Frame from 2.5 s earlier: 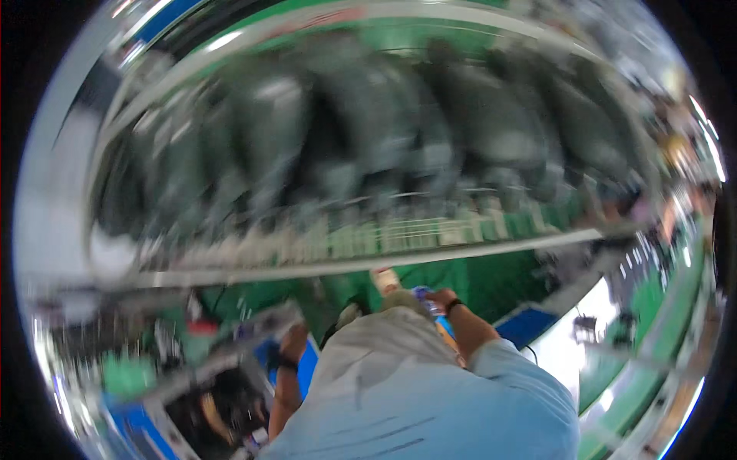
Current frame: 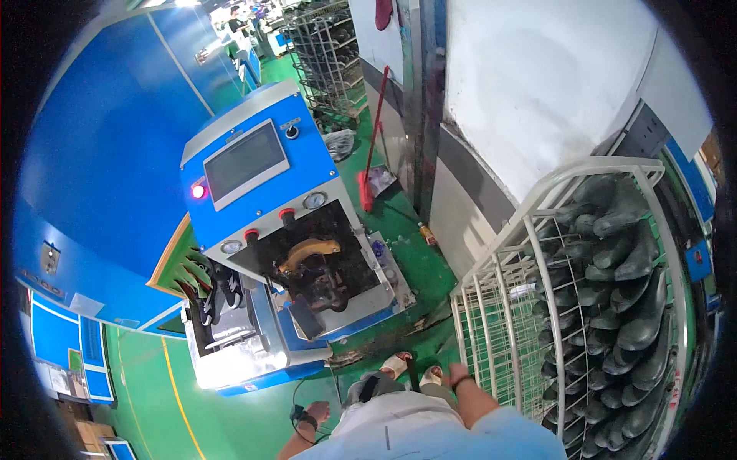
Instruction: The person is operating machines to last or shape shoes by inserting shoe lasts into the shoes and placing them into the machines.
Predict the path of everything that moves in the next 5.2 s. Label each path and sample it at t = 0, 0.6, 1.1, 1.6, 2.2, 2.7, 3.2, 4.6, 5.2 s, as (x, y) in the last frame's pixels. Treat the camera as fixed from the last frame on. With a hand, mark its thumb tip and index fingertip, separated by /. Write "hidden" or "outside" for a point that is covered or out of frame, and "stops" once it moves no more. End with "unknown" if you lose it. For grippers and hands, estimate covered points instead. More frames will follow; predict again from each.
blue stool with tan seat: (400, 434) (400, 434) (400, 434) (400, 434) (400, 434) (427, 446) (433, 391) hidden hidden
left hand: (336, 407)/(336, 406) (364, 398)/(366, 394) (348, 405)/(348, 408) (343, 421)/(346, 422) (388, 397)/(391, 395) (401, 434)/(397, 433) (410, 390)/(409, 386) (326, 397)/(329, 395) (316, 395)/(315, 396)
right hand: (450, 377)/(456, 372) (472, 382)/(470, 387) (432, 376)/(437, 376) (332, 355)/(337, 351) (371, 340)/(373, 333) (453, 293)/(454, 284) (439, 330)/(448, 320) (417, 402)/(419, 402) (387, 375)/(391, 373)

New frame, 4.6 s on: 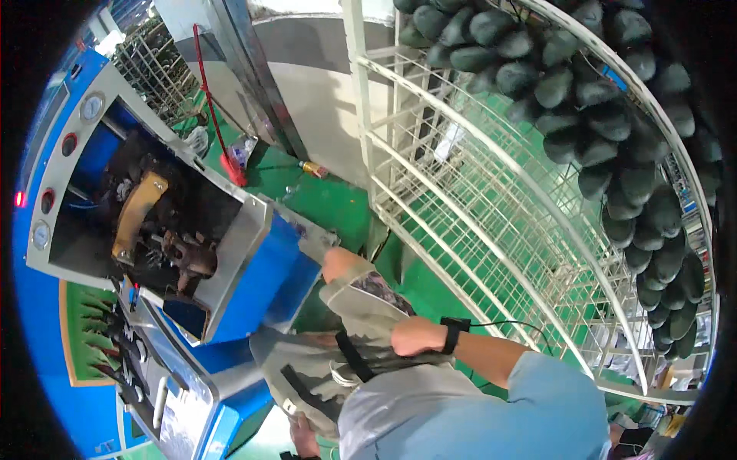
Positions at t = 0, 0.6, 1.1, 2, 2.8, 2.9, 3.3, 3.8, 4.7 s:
black sneaker with white stripe: (136, 348) (136, 348) (136, 348) (240, 360) (183, 247) (164, 222) (167, 225) (144, 209) (247, 356)
green shoe last: hidden hidden hidden (198, 371) (146, 268) (133, 254) hidden hidden (151, 256)
left hand: (300, 418)/(304, 413) (283, 423)/(286, 426) (141, 369)/(135, 375) (229, 395)/(222, 376) (217, 339)/(229, 341) (232, 337)/(240, 343) (267, 343)/(274, 344) (253, 338)/(262, 344) (240, 362)/(248, 360)
right hand: (402, 352)/(406, 350) (339, 343)/(342, 338) (369, 331)/(370, 327) (248, 385)/(223, 331) (161, 253)/(141, 197) (142, 242)/(125, 187) (153, 244)/(133, 199) (144, 250)/(119, 203) (156, 258)/(157, 267)

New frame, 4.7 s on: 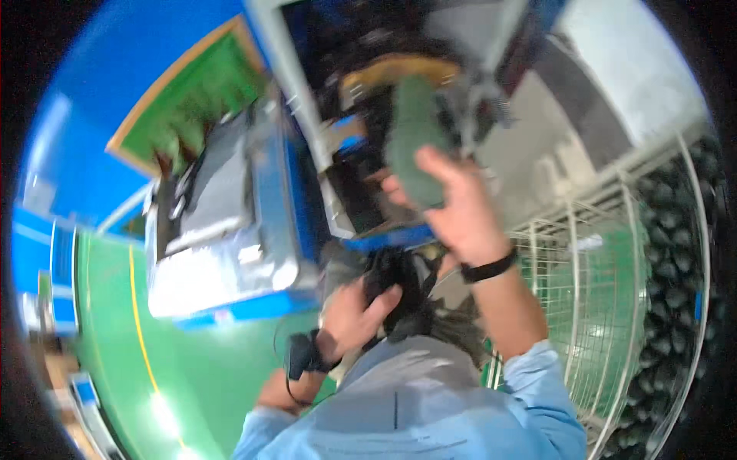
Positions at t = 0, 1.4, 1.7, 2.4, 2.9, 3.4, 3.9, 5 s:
black sneaker with white stripe: (397, 287) (362, 302) (170, 277) (172, 293) stops
black sneaker with white stripe: (184, 193) (184, 193) (184, 193) (182, 172) (381, 252) (463, 202) (455, 130) (479, 228)
green shoe last: hidden hidden hidden hidden (332, 248) (411, 173) hidden (444, 197)
left hand: (393, 290)/(383, 288) (283, 301)/(297, 285) (178, 305)/(175, 302) (191, 181)/(172, 181) (361, 301)/(344, 243) (422, 277)/(417, 274) (396, 201)/(397, 214) (442, 295)/(436, 280)
right hand: (429, 150)/(406, 151) (661, 394)/(659, 377) (654, 305)/(650, 296) (450, 254)/(453, 246) (381, 281)/(370, 224) (469, 194)/(474, 135) (427, 118)/(422, 63) (486, 219)/(483, 182)

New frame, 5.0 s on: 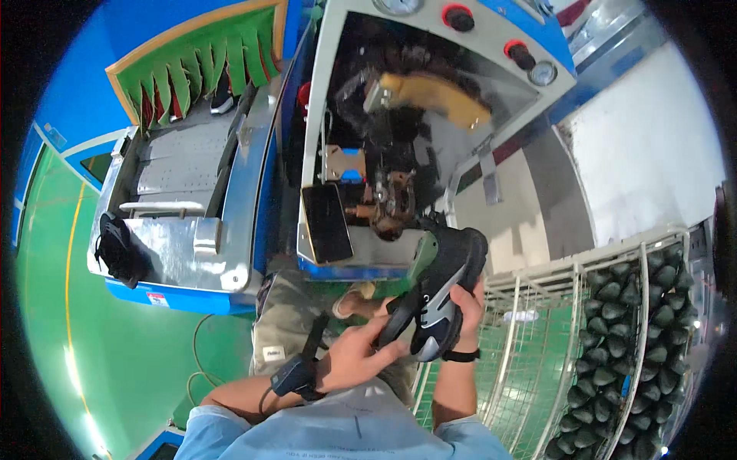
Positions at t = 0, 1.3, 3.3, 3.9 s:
black sneaker with white stripe: (443, 290) (436, 158) (385, 364) (394, 362)
green shoe last: (424, 255) hidden (544, 454) outside
left hand: (399, 344)/(394, 328) (390, 298)/(390, 295) (374, 354)/(373, 339) (371, 357)/(370, 339)
right hand: (456, 286)/(461, 251) (425, 156)/(451, 108) outside/(540, 458) outside

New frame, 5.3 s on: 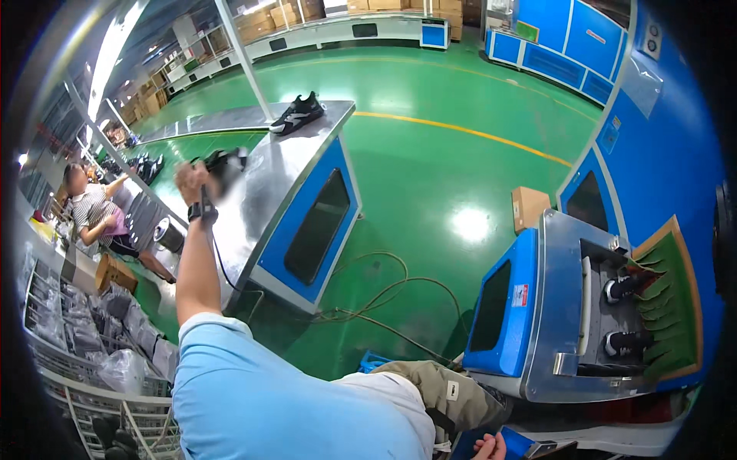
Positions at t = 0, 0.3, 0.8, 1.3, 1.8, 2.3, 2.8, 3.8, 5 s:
black sneaker with white stripe: (628, 344) (628, 344) (630, 342) outside outside outside outside outside outside
green shoe last: hidden hidden hidden (555, 445) outside hidden hidden outside outside
left hand: (210, 171)/(206, 165) (434, 202)/(437, 190) (622, 354)/(626, 337) outside/(537, 452) outside outside outside outside outside
right hand: (493, 439)/(496, 434) (485, 450)/(487, 446) outside outside outside unknown

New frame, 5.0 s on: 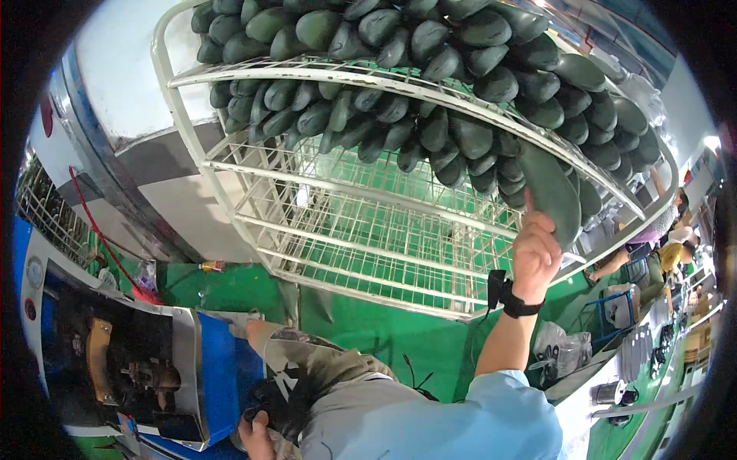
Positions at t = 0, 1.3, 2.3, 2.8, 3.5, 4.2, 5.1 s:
black sneaker with white stripe: (280, 405) hidden outside stops
black sneaker with white stripe: hidden hidden outside (223, 428) (133, 356) (123, 350) (256, 399)
green shoe last: hidden hidden hidden (217, 436) (125, 373) stops
right hand: (560, 218)/(539, 196) (508, 153)/(512, 138) (216, 387)/(217, 380) (228, 420)/(200, 400) (133, 362)/(100, 330) (116, 354)/(87, 339) (212, 378)/(172, 347)

